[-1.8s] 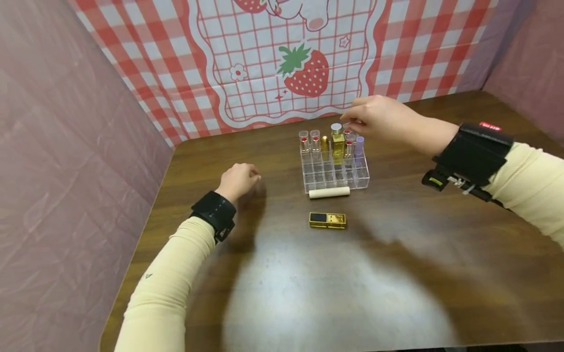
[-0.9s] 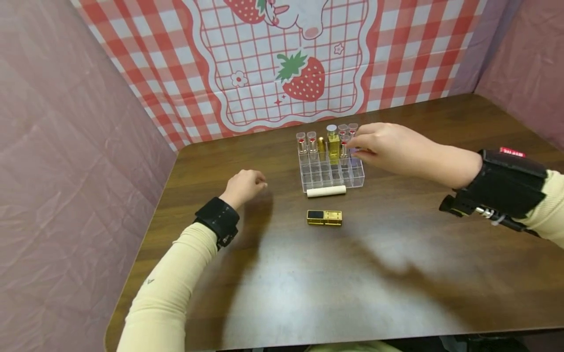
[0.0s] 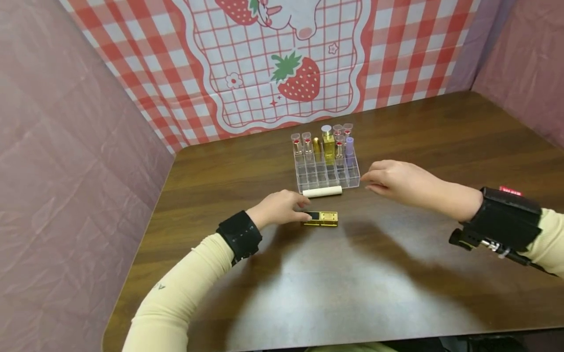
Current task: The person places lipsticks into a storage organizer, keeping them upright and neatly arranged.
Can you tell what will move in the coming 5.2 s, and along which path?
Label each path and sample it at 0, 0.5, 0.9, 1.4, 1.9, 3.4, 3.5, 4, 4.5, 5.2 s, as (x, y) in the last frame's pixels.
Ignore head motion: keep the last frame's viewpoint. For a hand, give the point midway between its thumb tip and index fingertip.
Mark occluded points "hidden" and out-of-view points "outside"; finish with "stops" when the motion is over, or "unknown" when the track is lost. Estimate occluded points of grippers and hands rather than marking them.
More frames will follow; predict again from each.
gold and black square lipstick: (321, 219) (321, 218) (322, 217) (317, 193) (313, 157) (320, 147) stops
left hand: (316, 210) (318, 218) (319, 217) (314, 193) (317, 153) (325, 145) (325, 146) (327, 143) (326, 146) (325, 147)
right hand: (369, 186) (379, 198) (383, 200) (387, 197) (374, 166) (360, 160) stops

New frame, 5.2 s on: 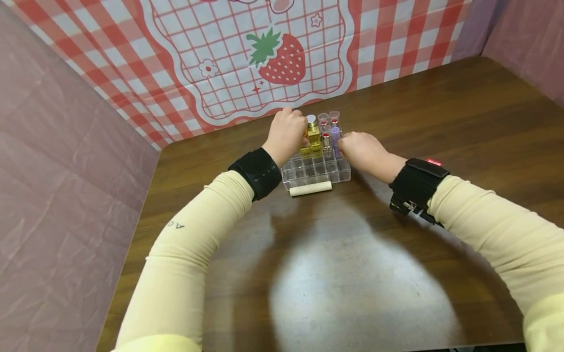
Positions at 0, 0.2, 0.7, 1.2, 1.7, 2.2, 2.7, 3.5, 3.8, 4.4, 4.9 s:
cream slim lipstick tube: (310, 189) (310, 189) (310, 189) (310, 189) (310, 189) (311, 191) (313, 189) (320, 208) (321, 207) (319, 194) (299, 169)
left hand: (311, 140) (311, 140) (311, 141) (288, 117) (283, 166) (306, 193) (319, 191) (324, 210) (336, 209) (330, 198) (307, 155)

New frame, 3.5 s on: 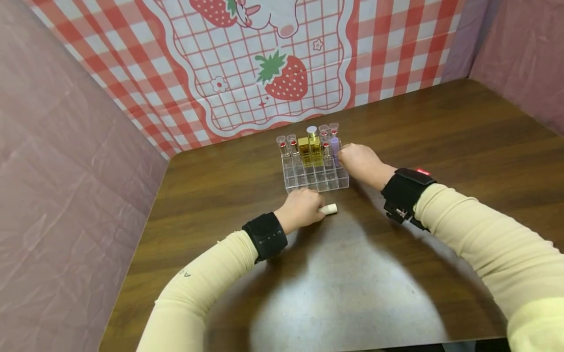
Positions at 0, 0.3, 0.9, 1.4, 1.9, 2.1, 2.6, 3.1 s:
cream slim lipstick tube: (320, 211) (321, 211) (319, 198) (301, 174) (290, 149) (291, 149) (295, 155) (298, 160)
left hand: (323, 213) (335, 212) (329, 202) (308, 162) (296, 136) (296, 138) (300, 143) (303, 149)

